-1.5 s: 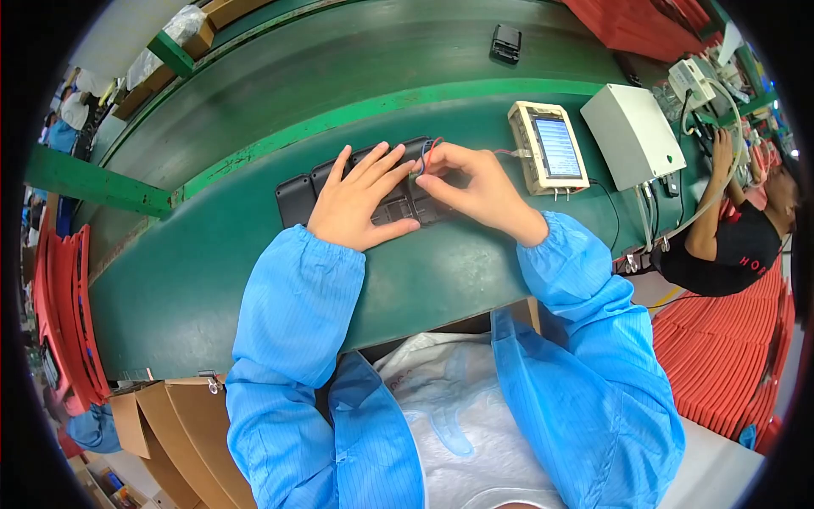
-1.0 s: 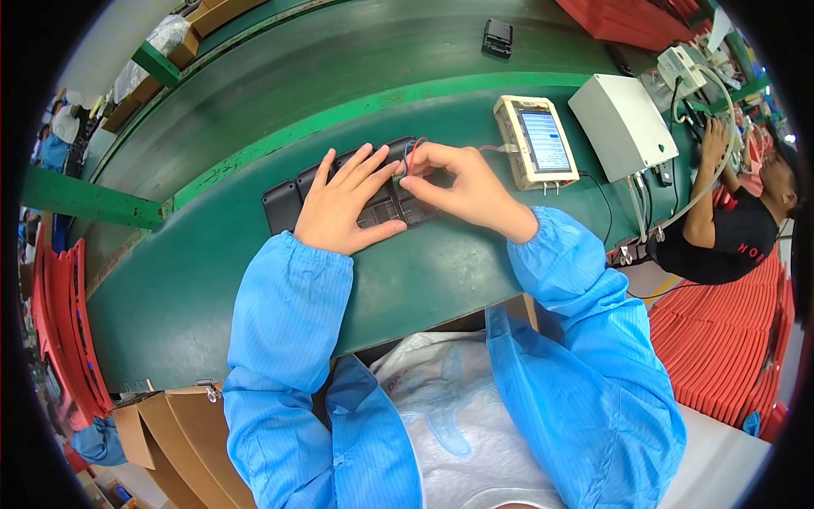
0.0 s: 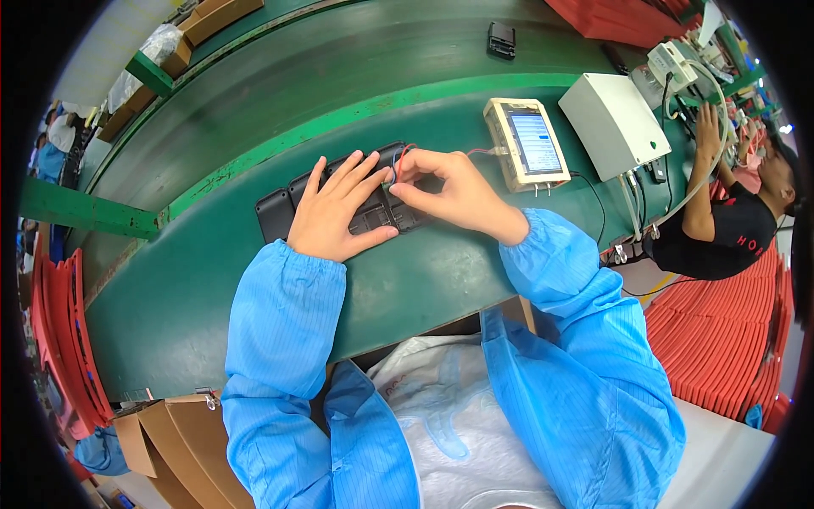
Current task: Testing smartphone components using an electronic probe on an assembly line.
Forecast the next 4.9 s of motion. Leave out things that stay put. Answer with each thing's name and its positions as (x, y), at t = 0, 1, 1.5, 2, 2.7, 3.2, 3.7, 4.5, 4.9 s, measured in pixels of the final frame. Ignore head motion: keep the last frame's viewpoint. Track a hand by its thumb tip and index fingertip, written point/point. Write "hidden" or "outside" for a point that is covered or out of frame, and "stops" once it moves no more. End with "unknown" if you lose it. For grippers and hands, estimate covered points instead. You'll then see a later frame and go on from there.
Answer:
test probe with red and blue wires: (390, 178) (389, 182) (388, 181) (388, 181) (395, 170) (401, 162) (392, 175) stops

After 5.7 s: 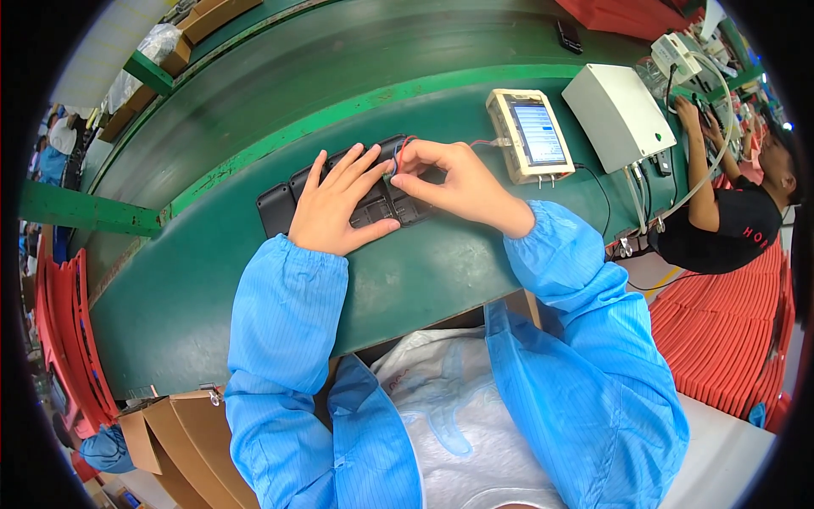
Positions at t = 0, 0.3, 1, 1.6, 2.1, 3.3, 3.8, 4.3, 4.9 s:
test probe with red and blue wires: (390, 171) (390, 171) (390, 172) (390, 171) (390, 171) (408, 177) (386, 118) (386, 98) (370, 173)
black phone housing: (404, 181) (404, 181) (404, 181) (404, 181) (404, 181) (404, 181) (404, 181) (380, 64) (373, 61)
black phone housing: (318, 202) (318, 202) (318, 202) (318, 202) (318, 202) (318, 202) (318, 202) (320, 201) (336, 204)
right hand: (396, 182)/(404, 175) (396, 182)/(404, 175) (396, 183)/(404, 176) (397, 184)/(404, 176) (396, 183)/(404, 176) (416, 191)/(421, 184) (384, 120)/(390, 118) (382, 108)/(386, 104) (376, 181)/(377, 173)

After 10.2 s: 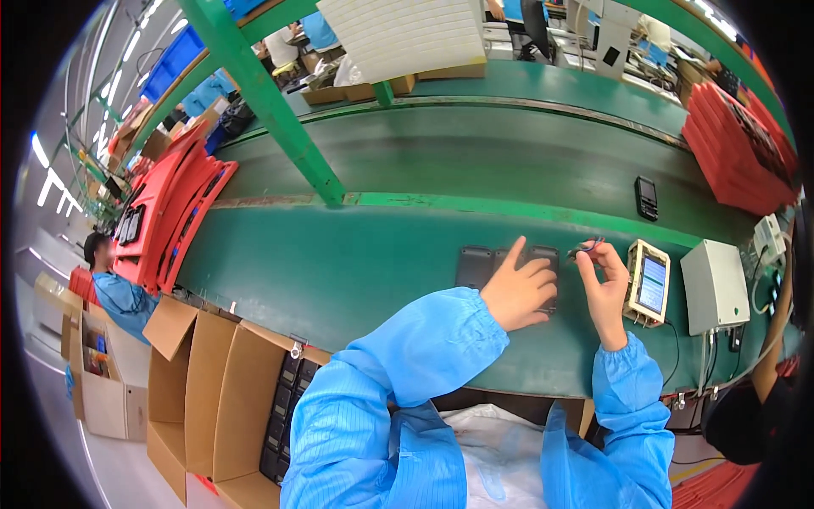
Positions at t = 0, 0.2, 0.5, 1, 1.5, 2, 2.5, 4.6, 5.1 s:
test probe with red and blue wires: (576, 252) (578, 249) (572, 247) (543, 260) (552, 247) (556, 245) (546, 260) stops
black phone housing: (543, 276) (545, 263) (527, 177) (620, 188) stops
left hand: (541, 321)/(549, 292) (542, 297)/(543, 285) (519, 202)/(519, 181) (487, 314)/(496, 256) (528, 299)/(540, 256) (525, 312)/(540, 260) (523, 308)/(538, 260) unknown
right hand: (578, 256)/(581, 250) (579, 254)/(583, 248) (572, 256)/(574, 250) (543, 269)/(545, 263) (553, 252)/(556, 247) (555, 252)/(555, 249) (545, 269)/(547, 259) (540, 270)/(545, 268) (540, 270)/(544, 268)

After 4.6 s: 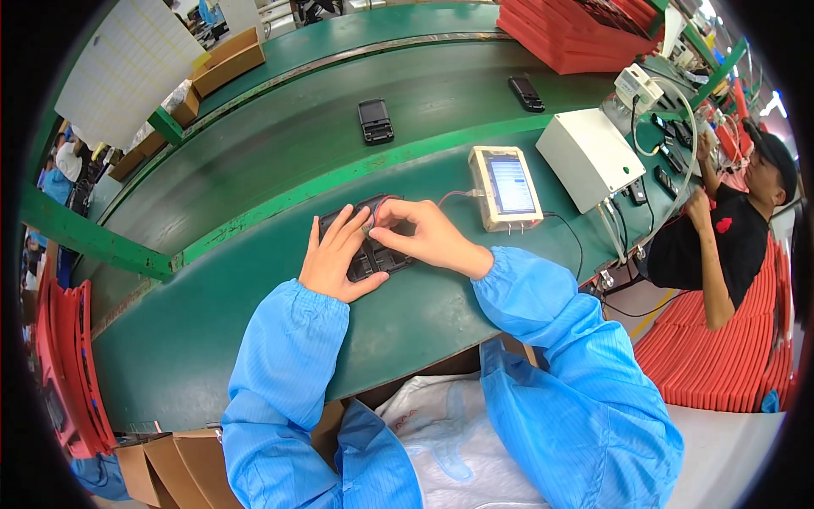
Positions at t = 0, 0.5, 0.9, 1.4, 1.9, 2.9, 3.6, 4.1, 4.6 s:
test probe with red and blue wires: (370, 224) (370, 225) (368, 225) (368, 226) (369, 225) (382, 207) (374, 222) (369, 242) (368, 240)
black phone housing: (387, 235) (387, 235) (387, 235) (387, 235) (387, 235) (272, 164) stops
black phone housing: (348, 247) (348, 247) (348, 247) (348, 247) (348, 247) (348, 247) (370, 252) (380, 252) (379, 250)
right hand: (374, 235)/(379, 230) (375, 235)/(378, 230) (374, 234)/(378, 229) (374, 236)/(378, 231) (374, 232)/(378, 227) (384, 218)/(387, 210) (377, 232)/(380, 218) (374, 253)/(375, 239) (375, 251)/(374, 240)

